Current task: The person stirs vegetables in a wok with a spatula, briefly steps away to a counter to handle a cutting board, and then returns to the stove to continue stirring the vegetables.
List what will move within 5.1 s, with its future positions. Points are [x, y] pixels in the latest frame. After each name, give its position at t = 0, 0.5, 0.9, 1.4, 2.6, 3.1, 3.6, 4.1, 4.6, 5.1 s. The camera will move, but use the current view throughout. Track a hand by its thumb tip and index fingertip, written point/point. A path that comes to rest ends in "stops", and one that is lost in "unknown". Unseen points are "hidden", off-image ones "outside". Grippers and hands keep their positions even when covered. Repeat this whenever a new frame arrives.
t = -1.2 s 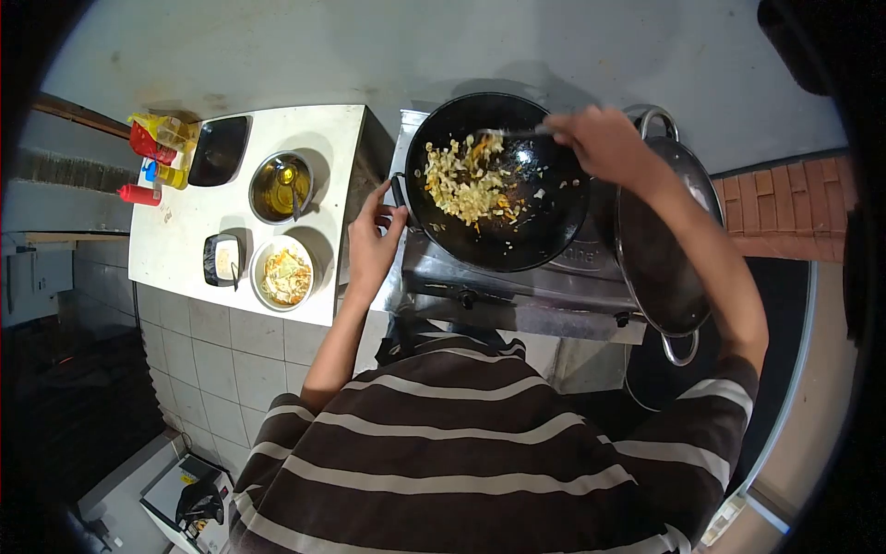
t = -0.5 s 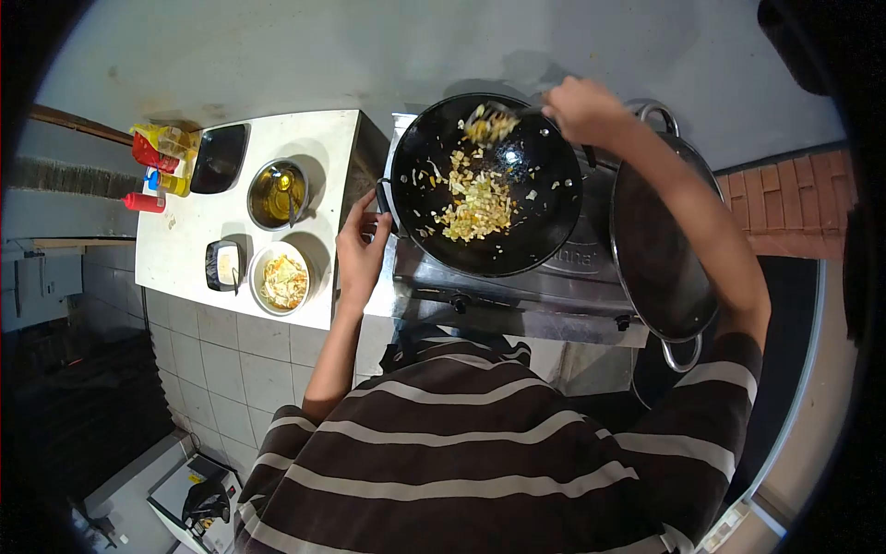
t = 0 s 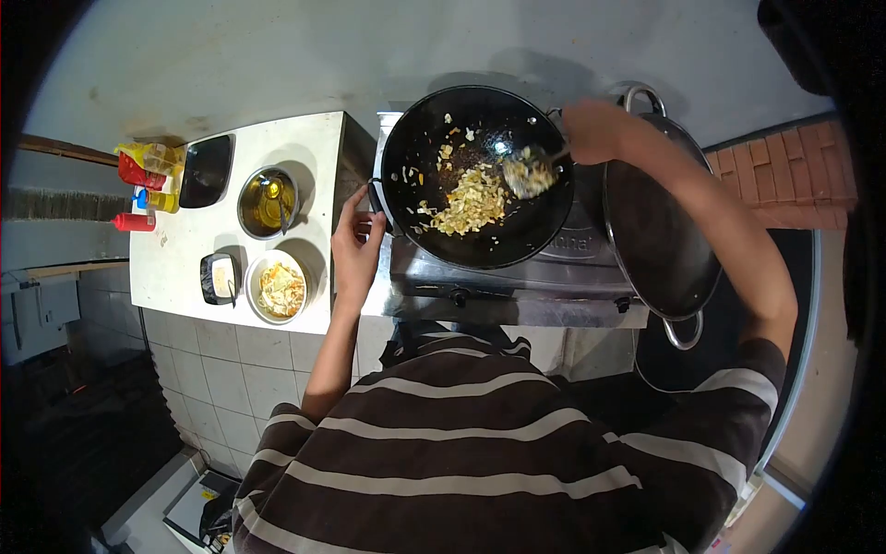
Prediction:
metal slotted spatula: [543, 165] [486, 199] [480, 212] [505, 226] [476, 195] [493, 121] [455, 130] [479, 133] [490, 169] [493, 192]
right hand: [568, 132]/[576, 135] [538, 248]/[525, 212] [524, 284]/[513, 243] [551, 293]/[539, 254] [500, 247]/[503, 213] [544, 145]/[536, 131] [479, 115]/[469, 110] [527, 113]/[517, 107] [550, 177]/[535, 158] [547, 243]/[534, 212]

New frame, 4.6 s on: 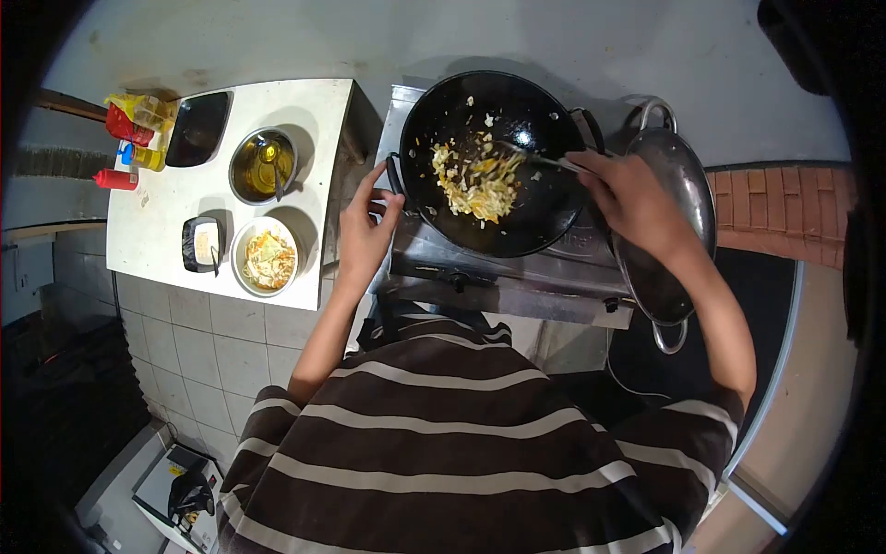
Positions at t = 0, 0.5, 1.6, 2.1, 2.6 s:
metal slotted spatula: [529, 159] [521, 182] [491, 126] [530, 78] [560, 170]
right hand: [587, 178]/[574, 157] [568, 239]/[560, 207] [541, 121]/[518, 110] [571, 79]/[558, 69] [594, 148]/[593, 144]

